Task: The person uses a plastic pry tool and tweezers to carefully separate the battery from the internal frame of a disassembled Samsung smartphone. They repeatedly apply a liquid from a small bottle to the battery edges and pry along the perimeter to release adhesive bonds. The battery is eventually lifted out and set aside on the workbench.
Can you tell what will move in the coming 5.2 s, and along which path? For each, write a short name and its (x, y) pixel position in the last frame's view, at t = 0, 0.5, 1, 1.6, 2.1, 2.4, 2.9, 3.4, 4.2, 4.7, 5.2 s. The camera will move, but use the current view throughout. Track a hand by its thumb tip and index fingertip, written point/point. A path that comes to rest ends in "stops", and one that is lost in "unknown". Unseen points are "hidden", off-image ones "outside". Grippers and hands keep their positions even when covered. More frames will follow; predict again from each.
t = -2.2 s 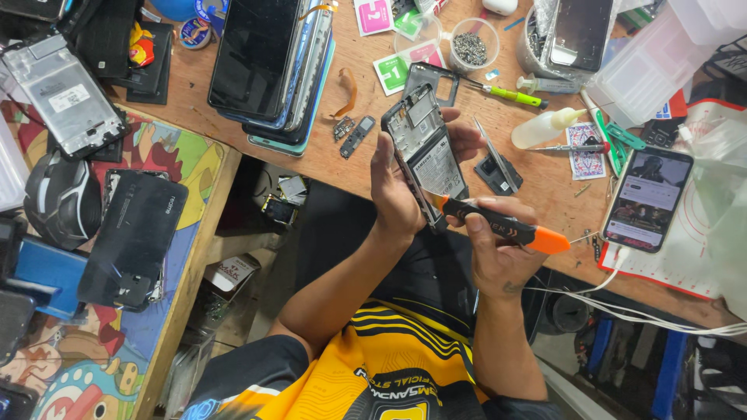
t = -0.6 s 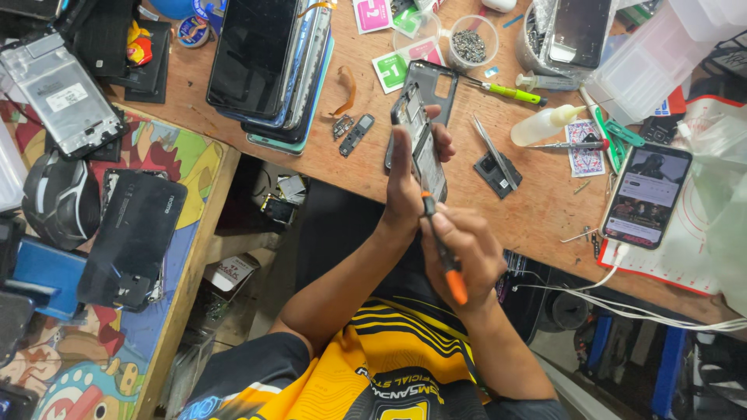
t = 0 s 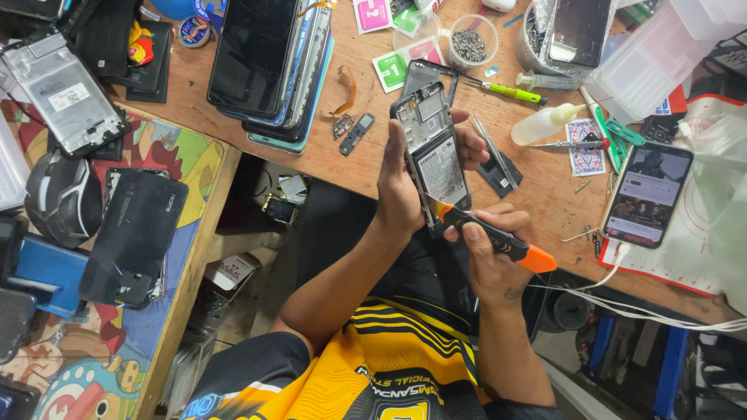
disassembled smartphone frame with battery: (431, 154) (410, 147) (413, 144) (394, 142) (406, 140) (424, 139) (426, 142) (416, 144) (423, 145) (415, 155) (411, 155)
orange and black utility knife: (495, 236) (461, 256) (477, 242) (446, 250) (448, 248) (503, 232) (493, 243) (465, 248) (499, 241) (464, 253) (459, 243)
left hand: (384, 124)/(462, 114) (375, 130)/(423, 107) (383, 132)/(425, 108) (395, 120)/(407, 125) (399, 123)/(414, 107) (456, 168)/(427, 115) (456, 181)/(427, 118) (456, 180)/(416, 125) (445, 178)/(427, 119) (454, 182)/(414, 134) (447, 173)/(403, 134)
right hand: (470, 224)/(484, 220) (433, 229)/(453, 230) (445, 220)/(469, 218) (430, 218)/(449, 222) (423, 219)/(443, 221) (473, 213)/(493, 210) (465, 211)/(486, 213) (449, 212)/(469, 218) (454, 209)/(478, 211) (451, 203)/(466, 219) (448, 197)/(463, 208)

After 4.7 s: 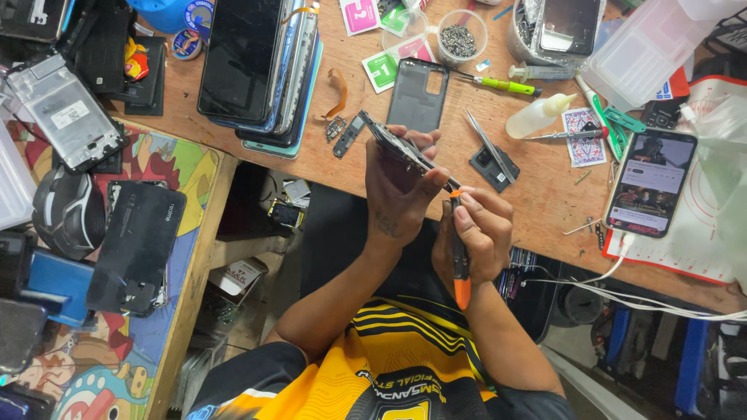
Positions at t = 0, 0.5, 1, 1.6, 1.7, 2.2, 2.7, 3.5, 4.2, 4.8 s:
disassembled smartphone frame with battery: (407, 152) (404, 152) (411, 137) (406, 141) (404, 140) (394, 145) (388, 135) (407, 151) (414, 153) (413, 149)
orange and black utility knife: (459, 249) (455, 238) (510, 218) (499, 232) (479, 240) (454, 237) (486, 218) (490, 224) (493, 241) (495, 242)
metal tweezers: (490, 146) (490, 146) (490, 146) (490, 146) (490, 146) (490, 146) (490, 146) (553, 192) (534, 205) (531, 213)
left hand: (447, 177)/(406, 131) (441, 168)/(396, 132) (438, 155)/(417, 109) (428, 150)/(412, 114) (429, 147)/(407, 118) (425, 151)/(390, 126) (407, 156)/(382, 101) (430, 197)/(408, 122) (421, 192)/(415, 118) (416, 183)/(413, 117)
right hand: (444, 199)/(458, 214) (443, 193)/(456, 203) (460, 198)/(480, 194) (455, 202)/(473, 204) (450, 197)/(466, 201) (436, 193)/(450, 202) (507, 185)/(513, 150) (554, 186)/(577, 171) (510, 208)/(519, 197) (502, 212)/(508, 205)

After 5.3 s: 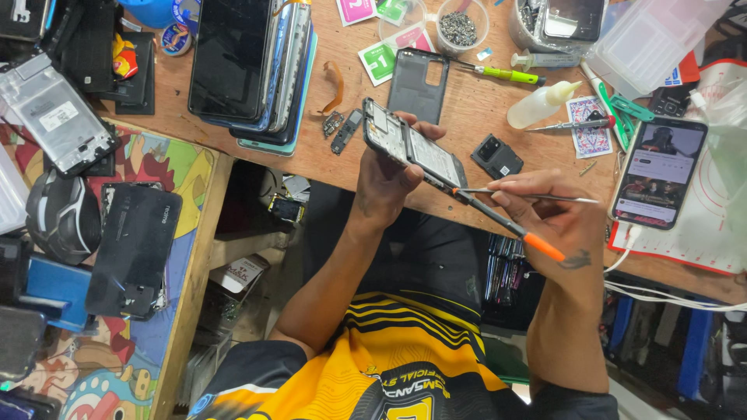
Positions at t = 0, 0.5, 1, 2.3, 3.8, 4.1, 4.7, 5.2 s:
orange and black utility knife: (505, 223) (470, 230) (494, 219) (487, 241) (495, 218) (498, 208) (519, 206) (524, 191)
metal tweezers: (529, 195) (506, 230) (527, 211) (527, 207) (523, 195) (515, 207) (538, 208) (540, 191)
left hand: (420, 172)/(414, 118) (405, 160)/(398, 110) (401, 165)/(401, 107) (400, 176)/(403, 110) (429, 149)/(407, 112) (413, 150)/(401, 115) (436, 167)/(416, 130) (440, 168)/(417, 131)
right hand: (500, 194)/(508, 188) (480, 208)/(491, 209) (498, 201)/(504, 198) (495, 202)/(501, 196) (488, 180)/(501, 175) (495, 186)/(485, 180) (508, 187)/(510, 187) (509, 185)/(514, 176)

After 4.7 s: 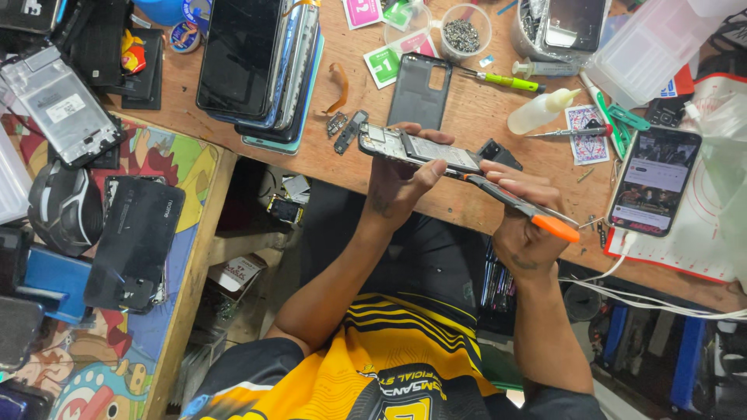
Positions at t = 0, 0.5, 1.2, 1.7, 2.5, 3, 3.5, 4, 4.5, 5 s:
disassembled smartphone frame with battery: (420, 150) (421, 150) (408, 144) (413, 143) (414, 139) (423, 140) (422, 135) (431, 127) (433, 125) (435, 119)
orange and black utility knife: (519, 205) (525, 191) (498, 192) (532, 176) (518, 154) stops
metal tweezers: (539, 205) (542, 188) (531, 187) (525, 186) (509, 191) (525, 197) (515, 199) (522, 194) (527, 189) (538, 187)
left hand: (439, 167)/(420, 130) (442, 168)/(421, 132) (428, 151)/(408, 126) (452, 162)/(420, 135) (460, 161)/(419, 134) (480, 177)/(435, 137) (476, 164)/(420, 141) (480, 154)/(421, 137) (485, 158)/(425, 134) (488, 159)/(439, 108)
right hand: (509, 187)/(511, 186) (510, 185)/(515, 177) (486, 181)/(491, 175) (485, 175)/(495, 162) (472, 178)/(495, 185) (482, 183)/(511, 191) (475, 173)/(504, 192) (488, 162)/(512, 181) (486, 160)/(514, 174) (489, 167)/(519, 167)

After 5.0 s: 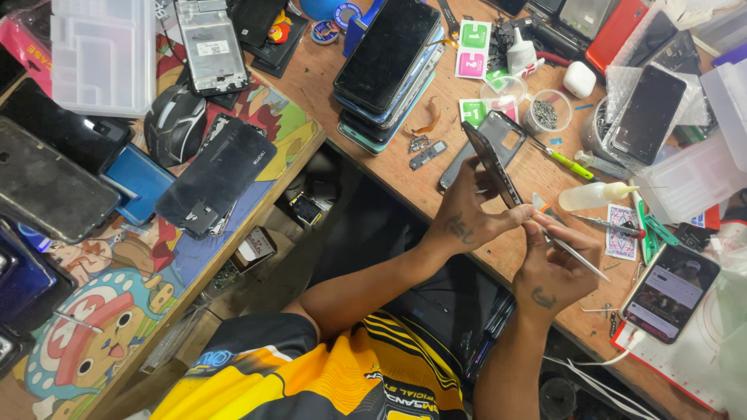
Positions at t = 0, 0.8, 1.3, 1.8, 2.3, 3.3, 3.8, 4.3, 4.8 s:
disassembled smartphone frame with battery: (493, 167) (372, 173) (145, 246) (54, 280) (15, 317) (337, 180) (448, 163) (448, 179) (441, 160)
metal tweezers: (567, 249) (449, 262) (222, 351) (115, 379) (76, 407) (424, 273) (552, 192) (537, 202) (525, 199)
thin metal pry tool: (79, 322) (79, 322) (79, 322) (79, 322) (70, 339) (463, 266) (636, 295) (568, 238) (525, 232)
left hand: (531, 212)/(497, 160) (425, 206)/(365, 154) (210, 263)/(132, 216) (116, 296)/(43, 245) (70, 332)/outside (392, 217)/(341, 160) (486, 195)/(453, 138) (484, 220)/(462, 150) (470, 199)/(453, 140)
right hand: (529, 220)/(555, 228) (432, 205)/(454, 203) (182, 316)/(151, 317) (69, 397)/(51, 388) (132, 329)/(108, 320) (510, 276)/(508, 266) (685, 340)/(695, 333) (601, 254)/(600, 264) (534, 255)/(551, 252)

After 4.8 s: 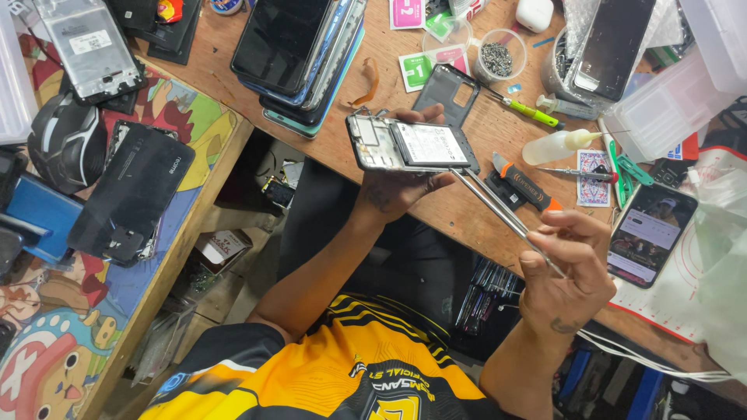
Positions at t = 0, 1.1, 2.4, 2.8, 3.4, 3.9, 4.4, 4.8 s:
disassembled smartphone frame with battery: (412, 145) (418, 160) (415, 170) (414, 167) (417, 166) (420, 168) stops
metal tweezers: (502, 208) (490, 225) (559, 203) stops
thin metal pry tool: (508, 223) (529, 219) (498, 220) (477, 219) (466, 217) (482, 212) (479, 203) (479, 199)
left hand: (449, 182)/(422, 120) (458, 196)/(427, 132) (439, 227)/(429, 136) (451, 221)/(427, 136) (461, 208)/(416, 134) (467, 190)/(429, 136) (469, 190)/(436, 137) (464, 197)/(435, 140)
right hand: (519, 246)/(537, 237) (509, 233)/(524, 245) (497, 232)/(510, 205) (477, 230)/(483, 214) (466, 230)/(468, 203) (484, 222)/(485, 199) (489, 228)/(484, 197) (504, 231)/(485, 195)

